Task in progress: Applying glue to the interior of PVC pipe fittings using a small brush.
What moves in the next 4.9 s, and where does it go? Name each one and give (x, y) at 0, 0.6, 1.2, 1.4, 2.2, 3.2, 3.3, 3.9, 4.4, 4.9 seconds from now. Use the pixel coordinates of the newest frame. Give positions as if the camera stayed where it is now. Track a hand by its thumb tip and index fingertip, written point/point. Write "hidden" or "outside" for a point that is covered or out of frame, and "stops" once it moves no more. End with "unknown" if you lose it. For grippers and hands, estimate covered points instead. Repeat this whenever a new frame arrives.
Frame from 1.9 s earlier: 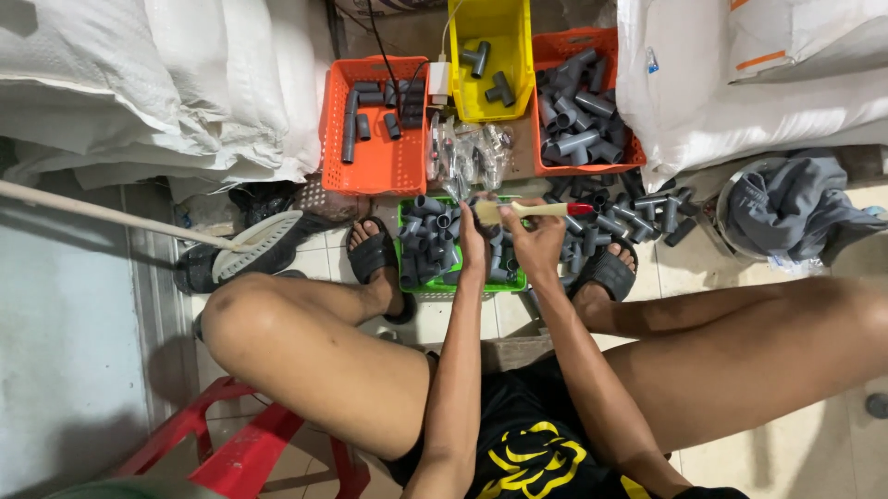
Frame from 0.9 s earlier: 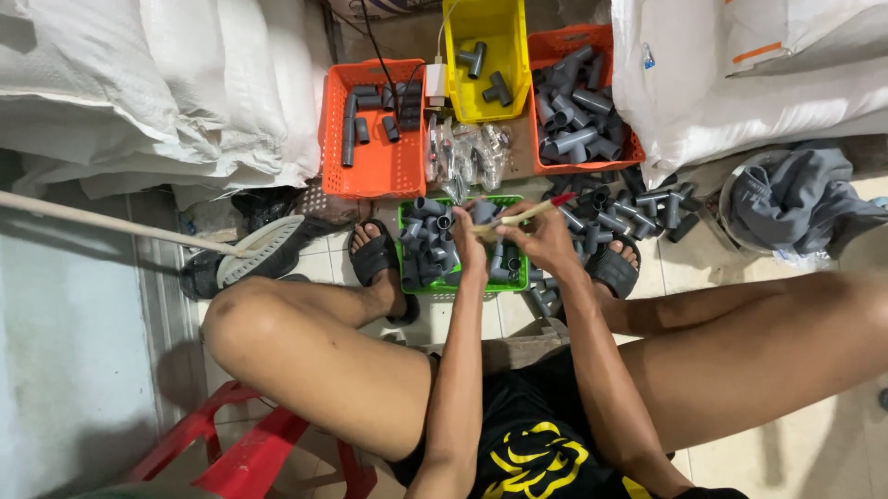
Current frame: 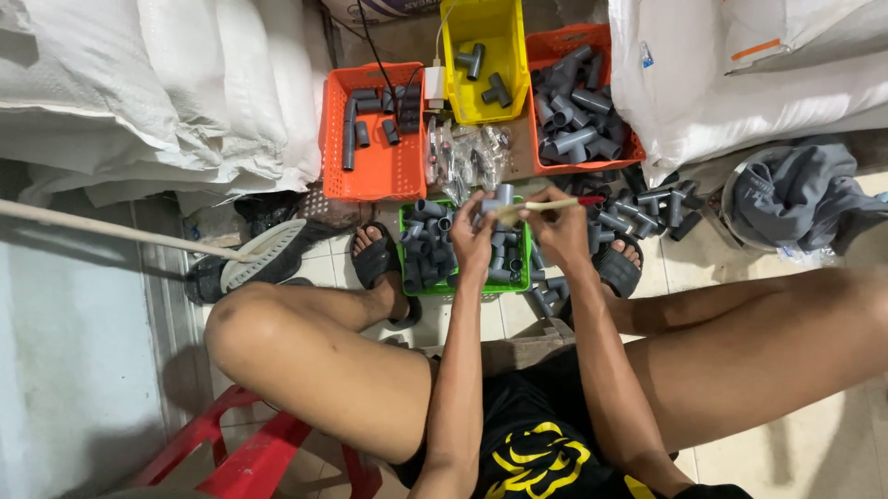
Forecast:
small paintbrush with red-tipped cream handle: (544, 207) (548, 206) (557, 199) (564, 201) (554, 211) (536, 216) (539, 215) (528, 216) (557, 205) (572, 203)
gray PVC tee fitting: (497, 204) (471, 212) (485, 204) (483, 197) (480, 206) (486, 219) (483, 218) (483, 206) (498, 216) (491, 211)
left hand: (497, 212)/(482, 190) (474, 202)/(477, 192) (485, 202)/(485, 178) (495, 200)/(465, 177) (507, 206)/(480, 180) (500, 220)/(488, 197) (497, 219)/(486, 197) (490, 227)/(477, 196) (509, 218)/(504, 204) (496, 213)/(491, 192)
right hand: (520, 212)/(525, 208) (514, 216)/(525, 208) (522, 202)/(534, 203) (526, 198)/(539, 189) (515, 204)/(529, 195) (508, 219)/(516, 210) (508, 217)/(519, 208) (499, 225)/(506, 217) (524, 205)/(534, 197) (540, 200)/(550, 204)

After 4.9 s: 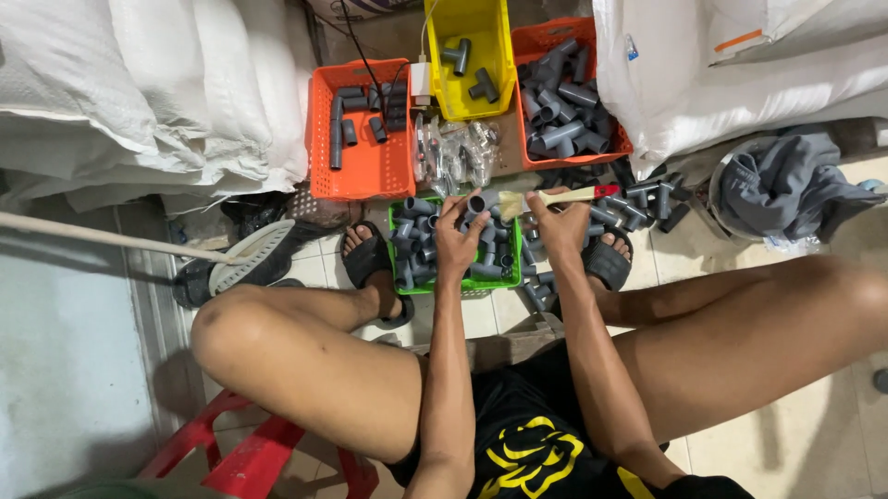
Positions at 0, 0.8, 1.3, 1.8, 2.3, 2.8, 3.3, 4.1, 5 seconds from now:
small paintbrush with red-tipped cream handle: (559, 197) (554, 184) (556, 184) (526, 202) (512, 211) (539, 198) (484, 225) (498, 220) (504, 215)
gray PVC tee fitting: (479, 207) (484, 218) (483, 218) (467, 214) (451, 206) (450, 196) (456, 216) (450, 214) (453, 203)
left hand: (484, 209)/(478, 188) (495, 223)/(492, 198) (500, 226)/(487, 200) (451, 202)/(464, 206) (450, 194)/(449, 185) (455, 195)/(419, 183) (440, 193)/(452, 192) (429, 201)/(457, 201) (457, 200)/(444, 195)
right hand: (527, 195)/(538, 198) (527, 184)/(532, 186) (529, 183)/(531, 185) (493, 210)/(500, 201) (480, 218)/(488, 207) (511, 188)/(519, 183) (465, 224)/(467, 217) (472, 230)/(473, 219) (483, 217)/(480, 211)

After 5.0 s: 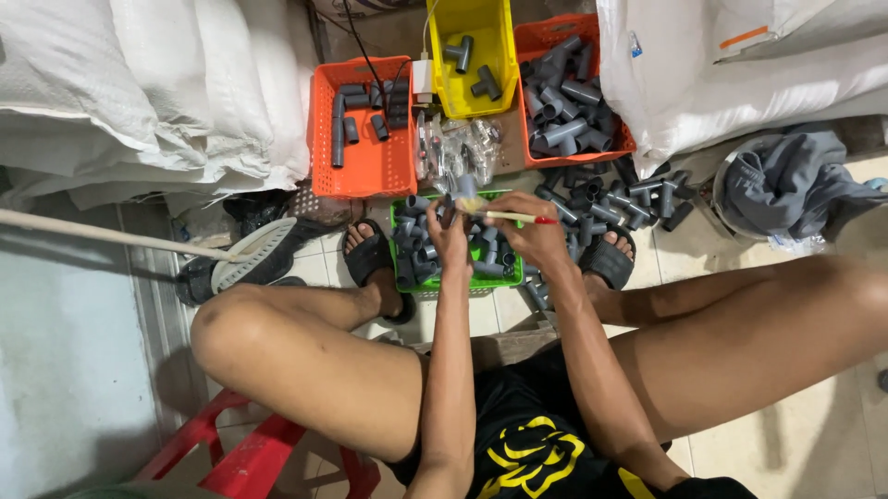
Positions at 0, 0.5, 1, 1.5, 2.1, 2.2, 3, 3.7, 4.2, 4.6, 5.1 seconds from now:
small paintbrush with red-tipped cream handle: (506, 215) (530, 205) (533, 205) (534, 201) (534, 200) (540, 197) (520, 208) (516, 215) (516, 218) (531, 199) (522, 204)
gray PVC tee fitting: (455, 202) (472, 207) (451, 201) (463, 198) (463, 201) (468, 203) (468, 210) (458, 213) (460, 213) (461, 208) (481, 210)
left hand: (459, 199)/(446, 195) (458, 193)/(473, 187) (464, 189)/(460, 186) (448, 198)/(450, 194) (457, 194)/(456, 201) (461, 195)/(458, 205) (449, 193)/(463, 182) (441, 207)/(464, 199) (442, 199)/(458, 197) (462, 200)/(465, 203) (469, 196)/(473, 196)
right hand: (485, 217)/(482, 211) (504, 195)/(503, 186) (502, 209)/(507, 200) (512, 189)/(519, 186) (504, 195)/(510, 192) (511, 191)/(518, 188) (490, 199)/(498, 184) (485, 218)/(490, 205) (490, 232)/(493, 213) (500, 197)/(506, 185) (494, 200)/(495, 193)

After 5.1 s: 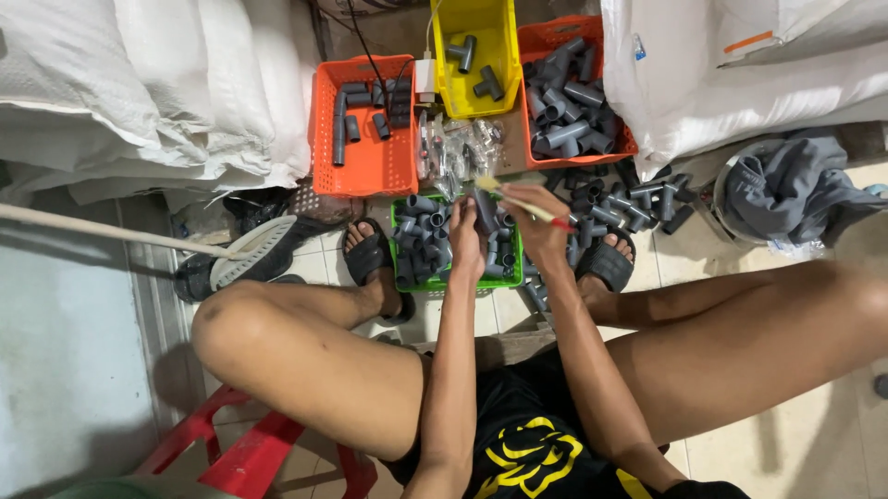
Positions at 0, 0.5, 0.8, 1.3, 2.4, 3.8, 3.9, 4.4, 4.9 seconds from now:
gray PVC tee fitting: (483, 211) (469, 215) (477, 208) (476, 214) (473, 213) (464, 205) (466, 206) (463, 212) (461, 213)
left hand: (472, 196)/(475, 196) (458, 193)/(462, 196) (458, 195)/(467, 199) (455, 197)/(467, 197) (469, 190)/(467, 184) (441, 190)/(457, 177) (447, 192)/(467, 180) (443, 196)/(460, 190) (455, 191)/(439, 206)
right hand: (497, 201)/(498, 194) (489, 210)/(494, 197) (511, 193)/(516, 187) (493, 206)/(495, 201) (490, 212)/(486, 207) (493, 214)/(496, 204) (505, 198)/(509, 188) (500, 221)/(504, 205) (491, 227)/(493, 211)

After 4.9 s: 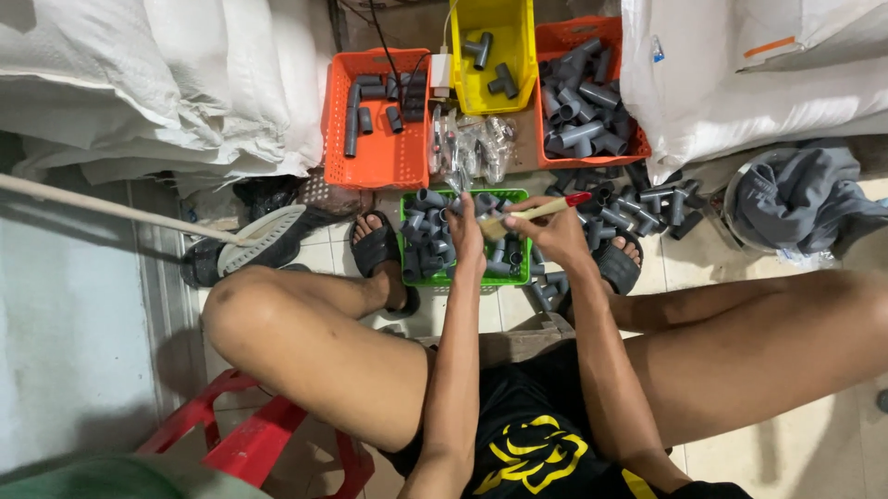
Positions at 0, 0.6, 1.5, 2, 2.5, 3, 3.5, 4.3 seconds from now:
small paintbrush with red-tipped cream handle: (534, 213) (535, 205) (535, 205) (524, 211) (540, 209) (522, 215) (540, 211) (555, 205)
gray PVC tee fitting: (472, 209) (479, 215) (482, 214) (482, 203) (475, 208) (485, 224) (488, 218) (488, 203)
left hand: (468, 187)/(450, 202) (462, 195)/(476, 191) (466, 195)/(479, 187) (473, 199)/(491, 190) (451, 199)/(471, 191) (460, 203)/(485, 197) (459, 198)/(493, 197) (476, 184)/(490, 174)
right hand: (504, 224)/(506, 208) (502, 204)/(511, 192) (506, 200)/(515, 193) (500, 208)/(506, 201) (512, 201)/(521, 197) (493, 209)/(501, 200) (514, 199)/(519, 192) (530, 193)/(537, 188)

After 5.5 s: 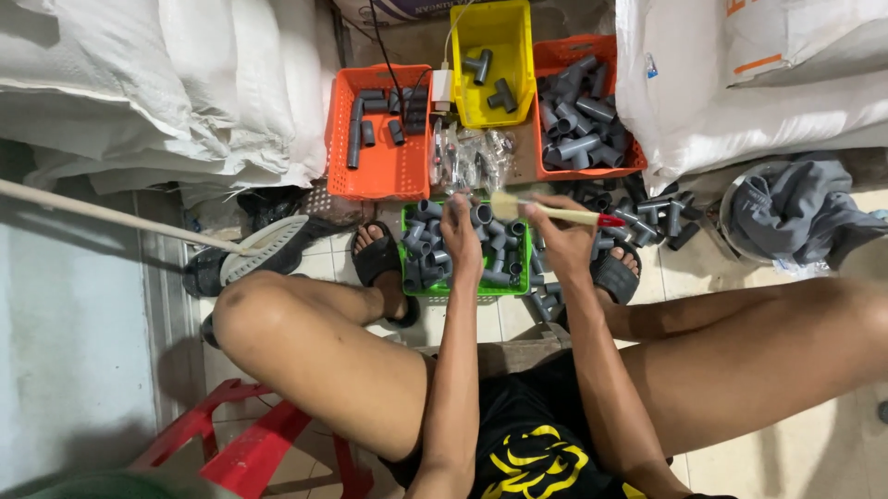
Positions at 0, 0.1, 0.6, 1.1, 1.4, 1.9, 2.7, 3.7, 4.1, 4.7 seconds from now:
small paintbrush with red-tipped cream handle: (556, 213) (561, 209) (566, 207) (555, 208) (538, 216) (537, 207) (520, 226) (525, 221) (540, 224) (531, 226)
left hand: (456, 196)/(468, 192) (462, 195)/(473, 184) (465, 199)/(480, 207) (526, 216)/(491, 191) (478, 204)/(498, 194) (475, 195)/(479, 202) (438, 198)/(480, 195) (449, 192)/(490, 203) (459, 197)/(481, 204) (465, 201)/(483, 218)
right hand: (520, 208)/(530, 197) (528, 200)/(539, 188) (536, 199)/(544, 190) (523, 206)/(534, 194) (504, 212)/(515, 204) (505, 199)/(512, 195) (487, 226)/(494, 218) (493, 224)/(496, 215) (508, 225)/(513, 213) (504, 235)/(505, 223)

